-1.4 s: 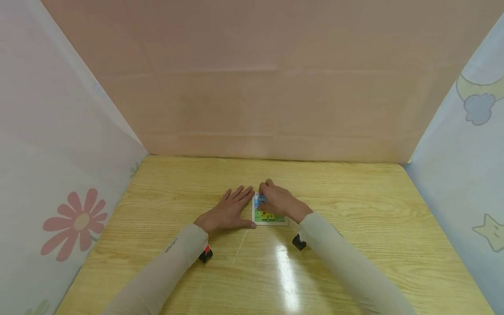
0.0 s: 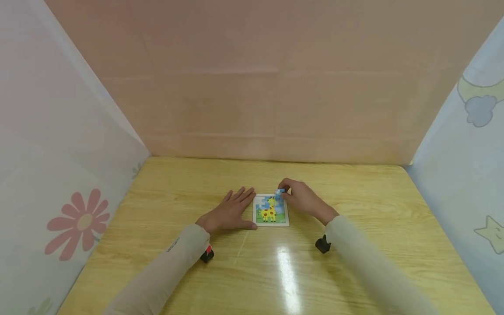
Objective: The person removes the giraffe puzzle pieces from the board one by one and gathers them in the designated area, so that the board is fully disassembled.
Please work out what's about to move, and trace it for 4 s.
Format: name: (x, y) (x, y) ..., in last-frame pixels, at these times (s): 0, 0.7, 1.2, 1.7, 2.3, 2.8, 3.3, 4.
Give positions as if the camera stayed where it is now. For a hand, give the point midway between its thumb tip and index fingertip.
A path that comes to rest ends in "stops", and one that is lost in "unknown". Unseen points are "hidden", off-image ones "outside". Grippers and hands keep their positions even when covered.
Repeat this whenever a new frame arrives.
blue sky puzzle piece with white cloud: (280, 193) (302, 192) (302, 192) (302, 192) (301, 193) hidden hidden (302, 193)
right hand: (283, 194) (307, 194) (307, 194) (307, 194) (307, 194) (294, 194) (282, 201) (275, 202)

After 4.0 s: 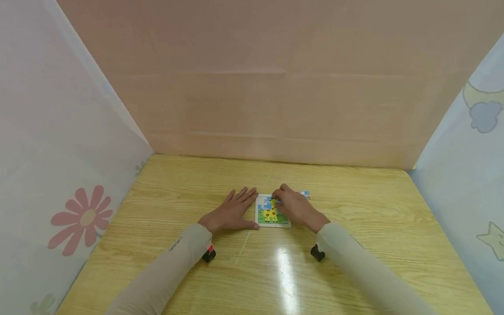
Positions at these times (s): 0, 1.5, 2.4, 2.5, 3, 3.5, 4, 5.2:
giraffe head puzzle piece: (272, 200) (272, 200) (274, 198) (277, 198) (299, 193) (316, 195) (319, 196) hidden
right hand: (277, 203) (276, 203) (278, 202) (280, 201) (307, 195) (324, 197) (328, 197) (318, 192)

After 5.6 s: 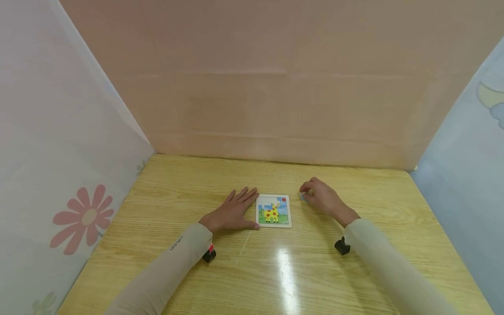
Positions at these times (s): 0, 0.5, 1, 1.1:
right hand: (307, 196) (289, 204) stops

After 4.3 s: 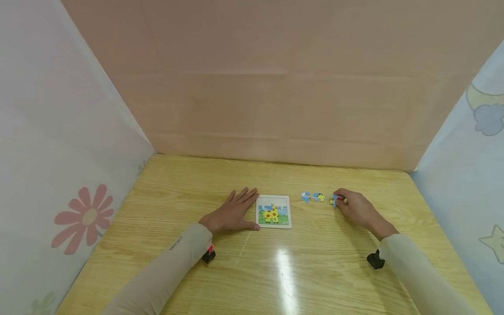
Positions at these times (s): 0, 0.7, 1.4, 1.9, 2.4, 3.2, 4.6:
right hand: (340, 200) (337, 196) (336, 198) (315, 196) (290, 203) (270, 214) (268, 215)

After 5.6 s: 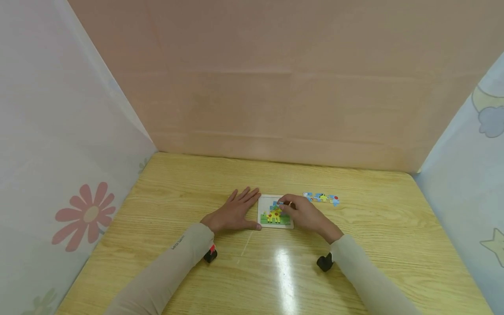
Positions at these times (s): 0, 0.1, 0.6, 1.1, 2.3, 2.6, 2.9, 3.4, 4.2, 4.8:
blue and green puzzle piece: (277, 206) (283, 205) (302, 208) (308, 209) stops
right hand: (283, 208) (287, 207) (309, 211) (315, 210) (317, 213) (314, 207) (302, 208) (284, 213) (279, 215) (279, 216)

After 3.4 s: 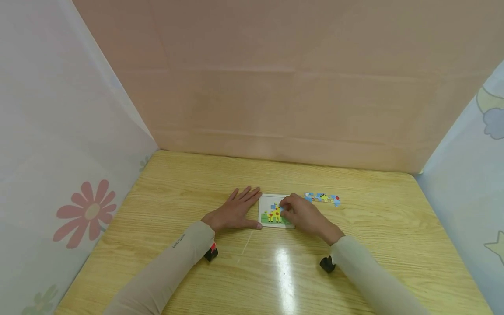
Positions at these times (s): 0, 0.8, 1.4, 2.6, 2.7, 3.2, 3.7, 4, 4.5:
yellow giraffe body puzzle piece: (276, 210) (275, 210) (276, 210) (281, 210) (286, 210) (309, 210) (318, 213) stops
right hand: (285, 212) (279, 215) (279, 215) (287, 210) (292, 211) (319, 210) (328, 212) stops

